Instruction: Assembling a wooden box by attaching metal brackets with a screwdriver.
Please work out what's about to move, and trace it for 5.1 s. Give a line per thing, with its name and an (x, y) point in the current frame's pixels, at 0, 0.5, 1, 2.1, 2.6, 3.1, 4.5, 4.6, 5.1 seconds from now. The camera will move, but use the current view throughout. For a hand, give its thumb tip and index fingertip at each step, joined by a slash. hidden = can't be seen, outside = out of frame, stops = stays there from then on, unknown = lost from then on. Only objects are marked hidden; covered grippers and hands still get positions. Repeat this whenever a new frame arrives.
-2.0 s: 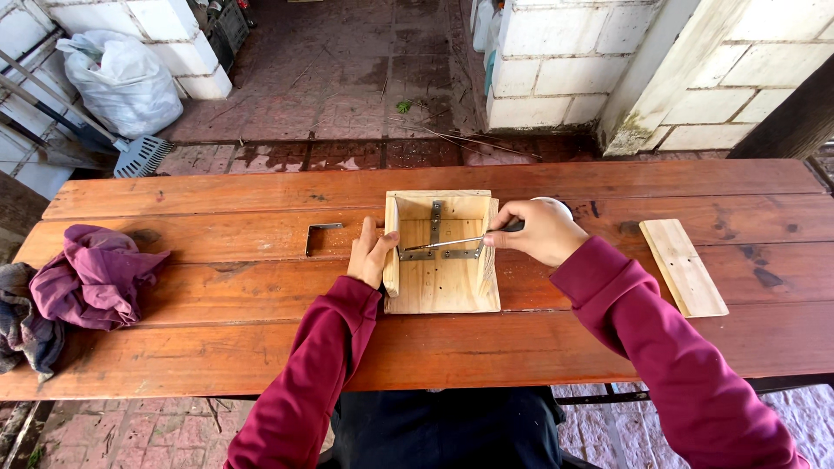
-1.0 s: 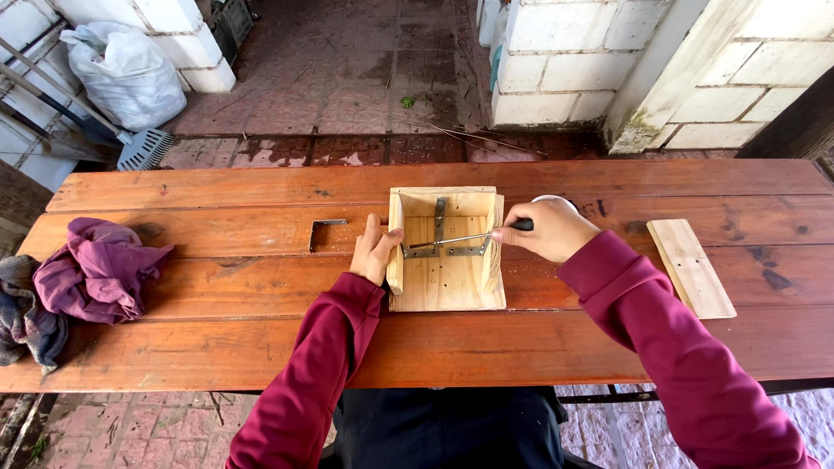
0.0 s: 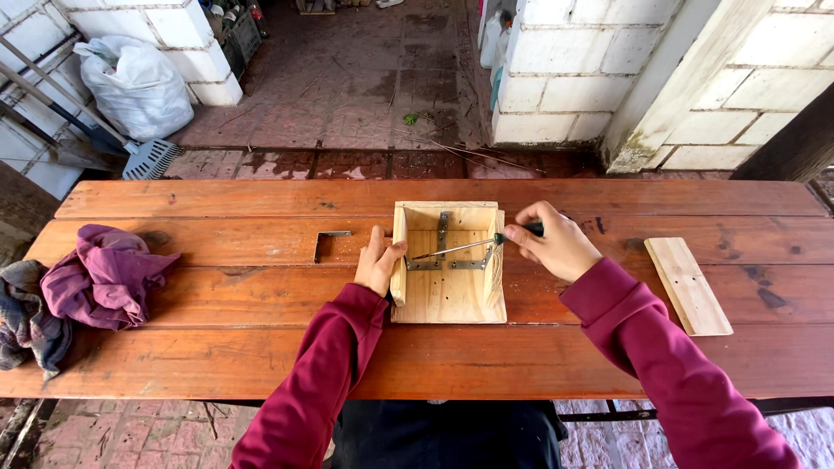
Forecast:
screwdriver with black and green handle: (491, 241) (488, 247) (484, 248) (483, 240) (482, 244) (482, 237) (518, 273) stops
right hand: (505, 230)/(518, 225) (509, 248)/(511, 235) (511, 242)/(511, 243) (503, 241)/(502, 236) (502, 240)/(498, 236) (499, 236)/(499, 230) (517, 262)/(532, 252) (474, 252)/(479, 249) (428, 258)/(424, 260)

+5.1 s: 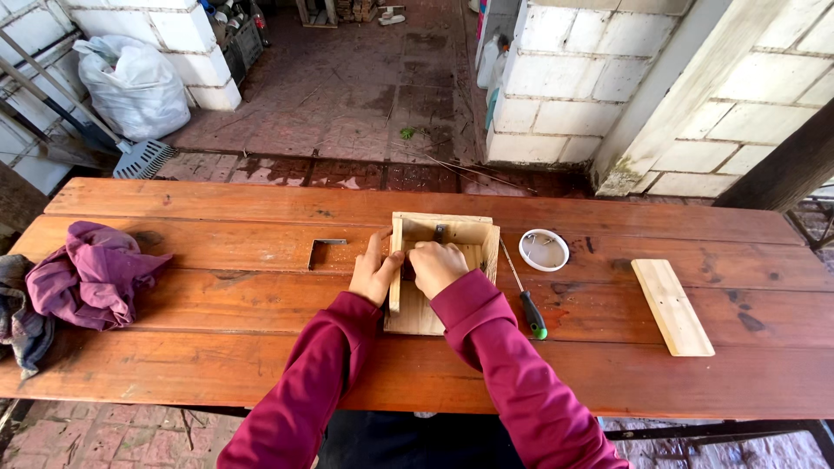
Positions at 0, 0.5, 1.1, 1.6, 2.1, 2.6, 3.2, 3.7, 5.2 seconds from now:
short wooden side panel: (396, 263) (392, 263) (391, 264) (390, 262) (389, 264) (388, 261) (405, 263) (414, 259) (680, 314)
small metal screw: hidden hidden hidden hidden hidden (419, 270) (578, 241) hidden hidden
left hand: (397, 254)/(395, 231) (395, 253)/(392, 229) (396, 252)/(393, 228) (396, 253)/(393, 229) (394, 253)/(391, 228) (399, 255)/(394, 226) (405, 256)/(397, 229) (404, 258)/(396, 230) (392, 310)/(388, 287)
right hand: (424, 269)/(421, 271) (423, 272)/(412, 264) (421, 275)/(410, 260) (417, 274)/(408, 256) (420, 273)/(407, 259) (426, 269)/(426, 271) (585, 253)/(583, 246) (549, 256)/(544, 249) (594, 376)/(636, 337)

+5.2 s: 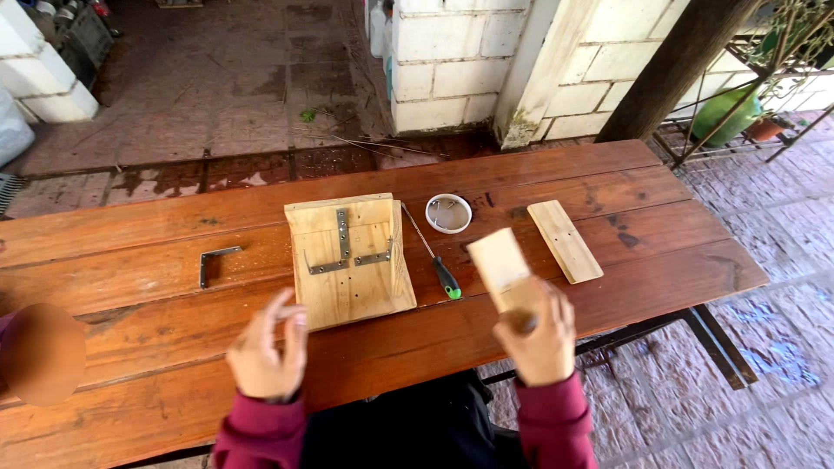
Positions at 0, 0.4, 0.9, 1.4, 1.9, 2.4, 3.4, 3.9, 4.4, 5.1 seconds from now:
screwdriver with black and green handle: (434, 255) (434, 255) (434, 255) (435, 259) (485, 225) (338, 221) (333, 216) (318, 217) (320, 215) (328, 213)
short wooden side panel: (504, 275) (525, 244) (519, 235) (487, 260) stops
left hand: (295, 314)/(288, 291) (287, 312)/(278, 296) (293, 314)/(285, 298) (309, 287)/(297, 259) (301, 277)/(306, 238) (334, 252)/(336, 242) (341, 250)/(338, 247) (337, 251)/(329, 250) (337, 245)/(335, 246) (342, 246)/(332, 246)
right hand: (505, 324)/(533, 280) (527, 270)/(543, 256) (521, 253)/(556, 228) (436, 297)/(451, 269) (481, 221)/(500, 201) (325, 203)/(337, 183) (314, 165)/(328, 189) (290, 166)/(285, 180) (300, 163)/(298, 173) (310, 161)/(303, 177)

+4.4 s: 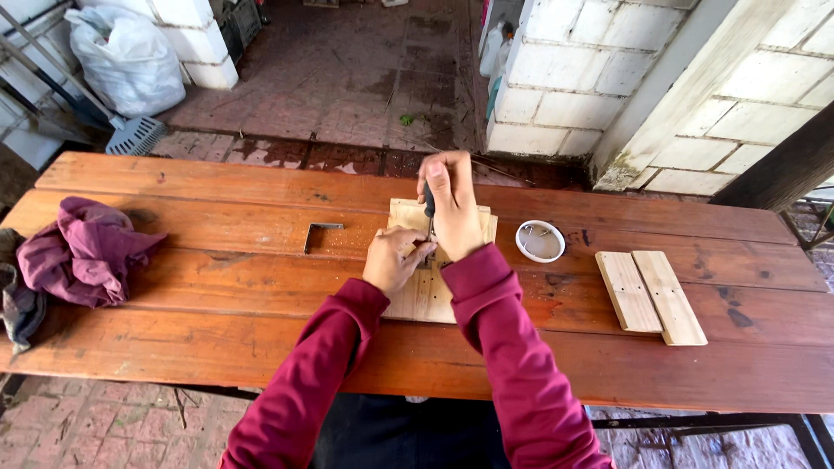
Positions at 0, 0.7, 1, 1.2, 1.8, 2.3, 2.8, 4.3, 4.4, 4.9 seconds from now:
left hand: (431, 244)/(428, 244) (435, 246)/(426, 244) (436, 246)/(430, 244) (431, 245)/(428, 246) (433, 253)/(429, 242) (432, 255)/(430, 244) (434, 266)/(422, 221) (430, 269)/(429, 247) stops
right hand: (436, 161)/(429, 169) (440, 161)/(431, 174) (433, 160)/(425, 186) (421, 153)/(406, 171) (453, 150)/(438, 173) (458, 154)/(441, 165) (434, 161)/(433, 167) (439, 157)/(439, 166) (446, 155)/(429, 168) (459, 149)/(428, 172)

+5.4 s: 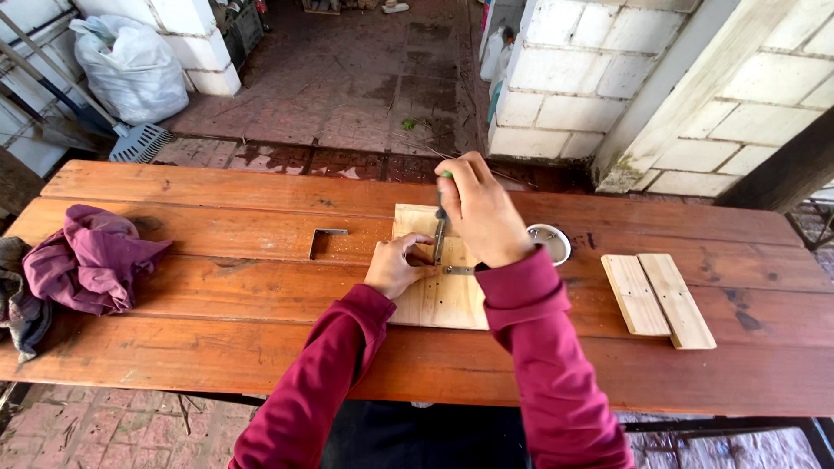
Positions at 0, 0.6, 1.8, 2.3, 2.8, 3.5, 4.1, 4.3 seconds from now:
screwdriver with black and green handle: (442, 208) (576, 237) (523, 287) stops
left hand: (438, 273)/(437, 245) (435, 275)/(438, 256) (422, 272)/(432, 251) (422, 267)/(433, 244) (423, 271)/(427, 251) (424, 271)/(432, 252) (422, 263)/(430, 246) (413, 247)/(425, 240)
right hand: (445, 178)/(440, 171) (563, 261)/(595, 269) (432, 257)/(437, 262) (438, 268)/(429, 257) (440, 266)/(427, 251) (583, 244)/(583, 240) (544, 262)/(548, 258) (515, 309)/(528, 288)

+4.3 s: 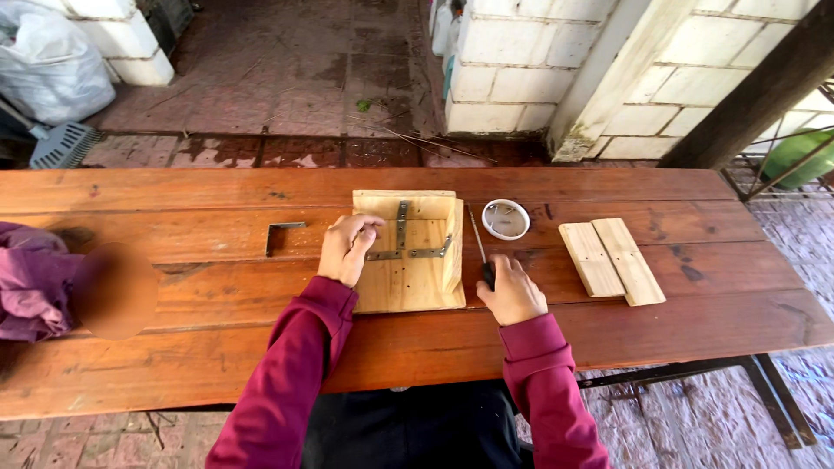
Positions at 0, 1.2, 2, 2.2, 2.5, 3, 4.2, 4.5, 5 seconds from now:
screwdriver with black and green handle: (485, 261) (398, 199) (392, 205) (378, 205) (370, 207) (379, 206) stops
left hand: (372, 232)/(384, 224) (391, 238)/(393, 230) (387, 242)/(386, 240) (385, 237)/(381, 235) (382, 229)/(393, 223) (385, 229)/(388, 225) (385, 229)/(376, 221) (384, 235)/(381, 227) (385, 237)/(378, 229)
right hand: (480, 283)/(491, 261) (386, 188)/(401, 155) (387, 170)/(378, 179) (373, 155)/(380, 157) (378, 151)/(355, 168) (378, 136)/(374, 156) (363, 227)/(373, 217) stops

